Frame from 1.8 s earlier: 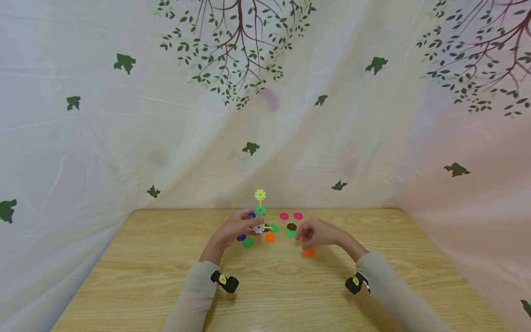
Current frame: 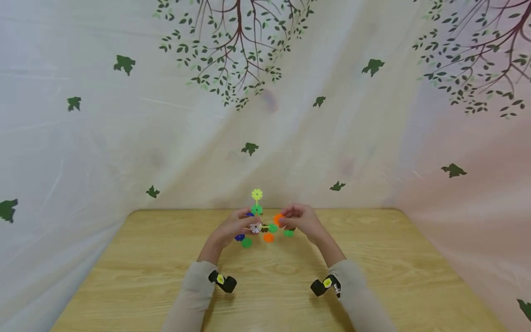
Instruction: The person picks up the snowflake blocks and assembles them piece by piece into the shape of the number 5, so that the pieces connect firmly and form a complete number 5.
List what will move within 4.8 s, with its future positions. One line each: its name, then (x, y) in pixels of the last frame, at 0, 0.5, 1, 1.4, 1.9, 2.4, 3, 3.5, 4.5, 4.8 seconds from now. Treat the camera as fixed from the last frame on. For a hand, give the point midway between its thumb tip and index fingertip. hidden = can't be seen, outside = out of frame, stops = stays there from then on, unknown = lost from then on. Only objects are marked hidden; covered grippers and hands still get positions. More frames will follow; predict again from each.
orange snowflake block: (279, 219) (273, 227) (272, 227) (273, 227) (274, 222) (273, 224) (271, 226) (269, 226) (264, 226) (265, 227)
right hand: (281, 218) (276, 225) (275, 225) (275, 225) (277, 220) (277, 223) (275, 225) (274, 224) (271, 239) (273, 240)

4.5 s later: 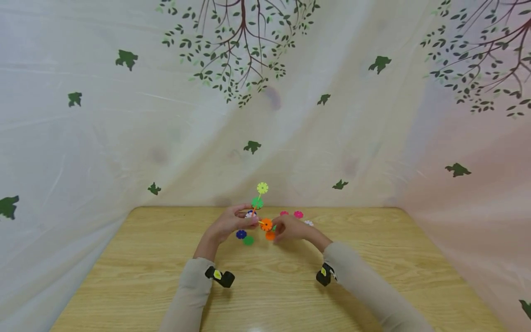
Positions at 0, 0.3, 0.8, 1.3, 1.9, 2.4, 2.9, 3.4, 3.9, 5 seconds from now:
orange snowflake block: (270, 236) (271, 237) (277, 240) (279, 226) (277, 220) (276, 218) (275, 219) stops
left hand: (257, 214) (258, 214) (258, 214) (259, 216) (257, 213) (257, 213) (261, 219) (265, 219) (265, 216) (267, 219)
right hand: (273, 236) (275, 238) (278, 241) (279, 224) (278, 220) (277, 219) (276, 219) (273, 220) (273, 217) (276, 221)

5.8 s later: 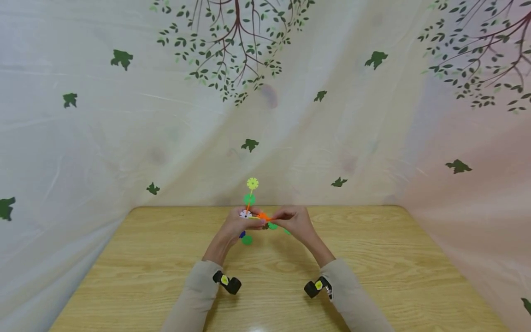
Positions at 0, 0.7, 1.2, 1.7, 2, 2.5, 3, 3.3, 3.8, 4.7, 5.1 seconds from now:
brown snowflake block: hidden hidden hidden hidden hidden (290, 223) (290, 223) (290, 223) (290, 223) (292, 223) (283, 215)
right hand: (272, 220) (271, 220) (272, 218) (270, 219) (270, 221) (281, 220) (291, 220) (292, 220) (293, 223) (293, 220) (285, 213)

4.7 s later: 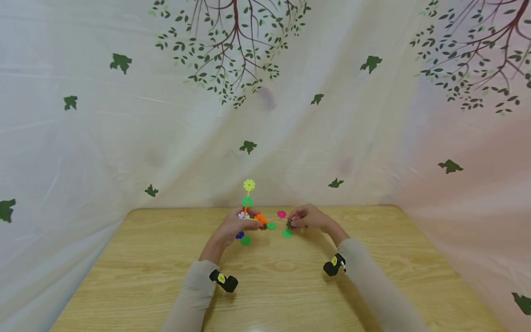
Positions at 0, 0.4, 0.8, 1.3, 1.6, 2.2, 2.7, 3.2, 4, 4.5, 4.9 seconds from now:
multicolored snowflake block assembly: (247, 202) (243, 199) (241, 198) (242, 199) (242, 199) (240, 199) (240, 197) (239, 197) (240, 198) (241, 194) (251, 183)
orange snowflake block: (261, 219) (258, 215) (256, 213) (257, 214) (257, 215) (255, 213) (255, 212) (253, 212) (254, 213) (253, 212) (254, 203)
brown snowflake block: (290, 224) (282, 216) (275, 212) (272, 215) (272, 215) (271, 214) (270, 213) (269, 214) (269, 215) (268, 217) (265, 214)
left hand: (261, 220) (258, 215) (257, 214) (257, 214) (258, 215) (259, 214) (258, 212) (256, 212) (257, 213) (256, 210) (254, 199)
right hand: (291, 221) (283, 214) (277, 211) (275, 213) (273, 213) (273, 212) (272, 211) stops

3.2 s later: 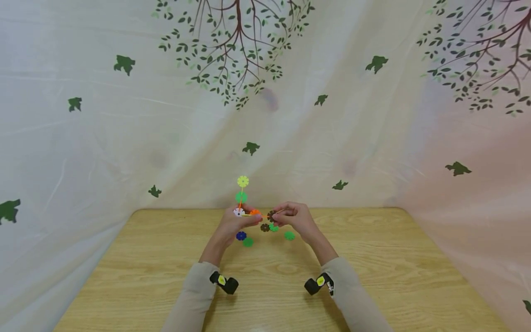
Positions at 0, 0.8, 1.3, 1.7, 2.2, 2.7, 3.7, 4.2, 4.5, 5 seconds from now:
multicolored snowflake block assembly: (241, 198) (242, 199) (244, 195) (254, 184) (259, 183) (264, 185) (270, 193) stops
brown snowflake block: (271, 216) (271, 217) (271, 219) (267, 215) (265, 216) (258, 219) (254, 224) stops
left hand: (259, 214) (260, 215) (259, 211) (257, 201) (259, 201) (255, 201) (256, 206) stops
right hand: (274, 214) (273, 214) (273, 218) (271, 214) (267, 215) (267, 217) (288, 233) (291, 234) (292, 235) (285, 229)

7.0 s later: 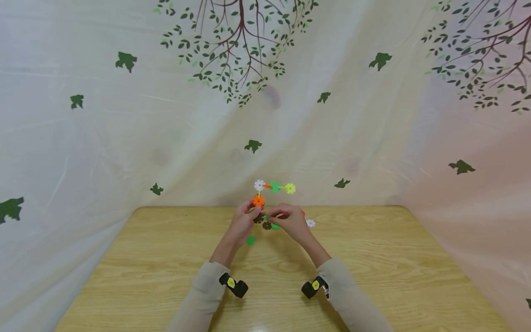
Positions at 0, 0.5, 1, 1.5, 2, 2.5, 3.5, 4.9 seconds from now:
multicolored snowflake block assembly: (275, 187) (277, 187) (276, 186) (269, 185) stops
green snowflake block: (275, 227) (275, 227) (275, 227) (275, 227) (275, 227) (275, 227) (276, 225) (276, 214)
right hand: (268, 216) (269, 217) (269, 216) (274, 216) (274, 215) (280, 222) (277, 226) (279, 211)

